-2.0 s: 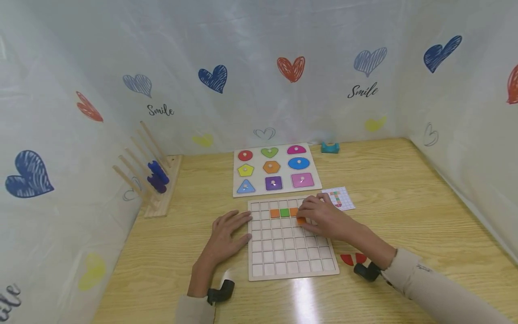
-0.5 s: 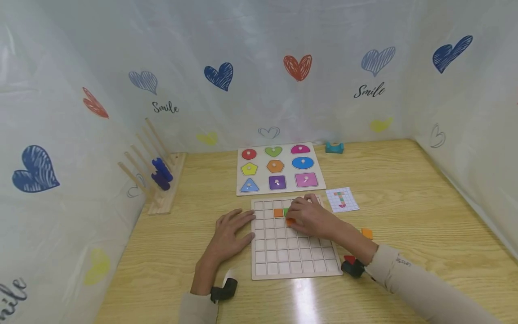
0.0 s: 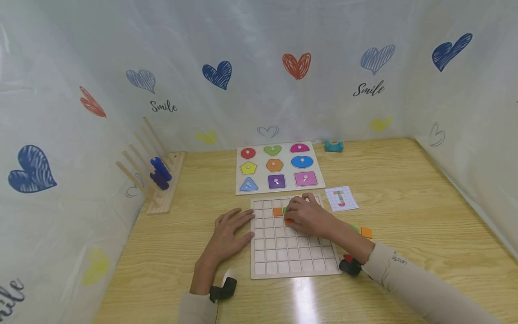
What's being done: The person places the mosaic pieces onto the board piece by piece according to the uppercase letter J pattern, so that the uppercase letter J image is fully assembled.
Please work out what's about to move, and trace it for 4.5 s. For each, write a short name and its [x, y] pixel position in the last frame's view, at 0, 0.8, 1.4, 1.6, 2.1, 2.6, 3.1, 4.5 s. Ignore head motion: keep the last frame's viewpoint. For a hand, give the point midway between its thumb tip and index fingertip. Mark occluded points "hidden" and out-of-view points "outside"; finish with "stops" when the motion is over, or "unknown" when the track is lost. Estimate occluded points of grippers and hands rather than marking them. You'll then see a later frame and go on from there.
right hand: [285, 225] [295, 223] [312, 227] [318, 228] [332, 230] [340, 231] [348, 232] [353, 234]

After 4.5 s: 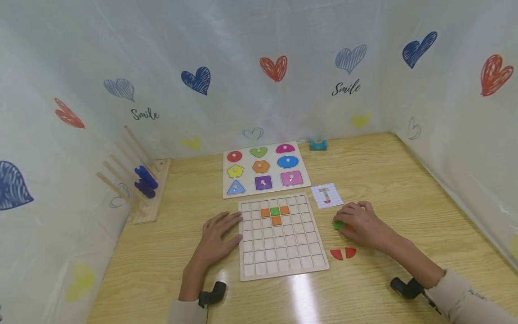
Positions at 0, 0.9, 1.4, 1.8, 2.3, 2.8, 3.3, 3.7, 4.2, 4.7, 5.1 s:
green square tile: [338, 225] [328, 223] [323, 223] [318, 224] [313, 224] [308, 225] [301, 226] [298, 227] [291, 228] [286, 230] [282, 231]
right hand: [338, 229] [327, 228] [320, 228] [316, 228] [312, 229] [305, 229] [298, 230] [294, 231] [288, 233] [282, 234] [278, 235]

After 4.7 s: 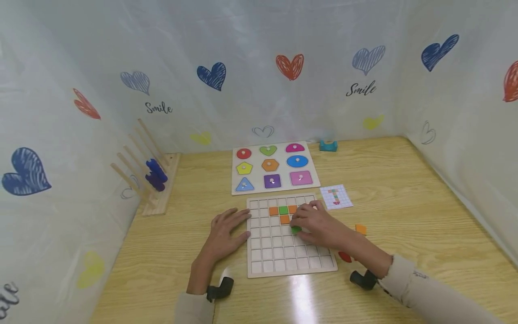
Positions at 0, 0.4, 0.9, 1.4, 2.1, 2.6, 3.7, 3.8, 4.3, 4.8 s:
right hand: [291, 233] [287, 234] [283, 234] [283, 234] [283, 233] [294, 232] [322, 234] [325, 234] [336, 237] [344, 238]

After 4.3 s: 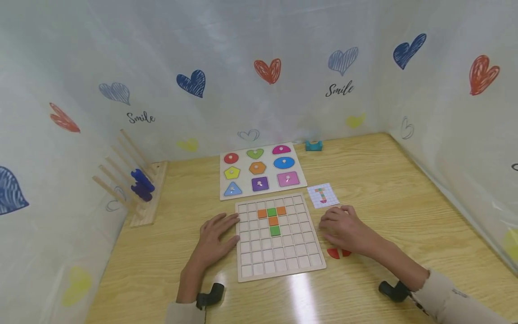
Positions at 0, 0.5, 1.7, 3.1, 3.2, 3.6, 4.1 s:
orange square tile: hidden hidden [347, 228] [339, 227] [337, 227] [330, 227] [323, 230]
right hand: [321, 235] [330, 235] [342, 233] [338, 232] [336, 232] [329, 233] [323, 235]

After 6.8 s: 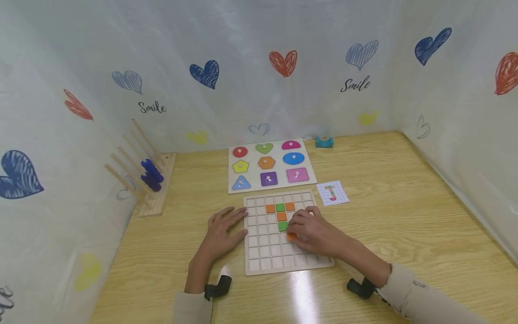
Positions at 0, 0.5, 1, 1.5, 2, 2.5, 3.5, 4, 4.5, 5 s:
right hand: [287, 241] [284, 241] [282, 242] [282, 242] [287, 240] [306, 240] [335, 247] [345, 250] [354, 255] [355, 255]

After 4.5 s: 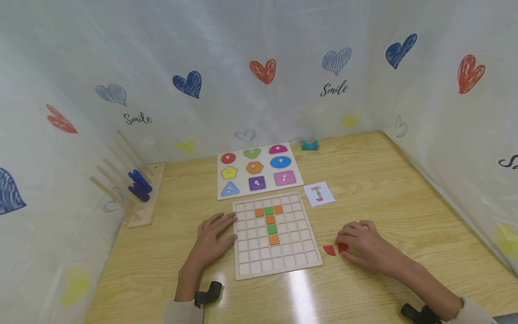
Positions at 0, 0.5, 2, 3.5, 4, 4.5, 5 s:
red quarter-circle tile: [342, 248] [342, 248] [315, 244] [289, 248] [282, 249] [277, 250] [274, 251]
right hand: [339, 252] [340, 252] [311, 249] [286, 253] [279, 253] [272, 255] [270, 256]

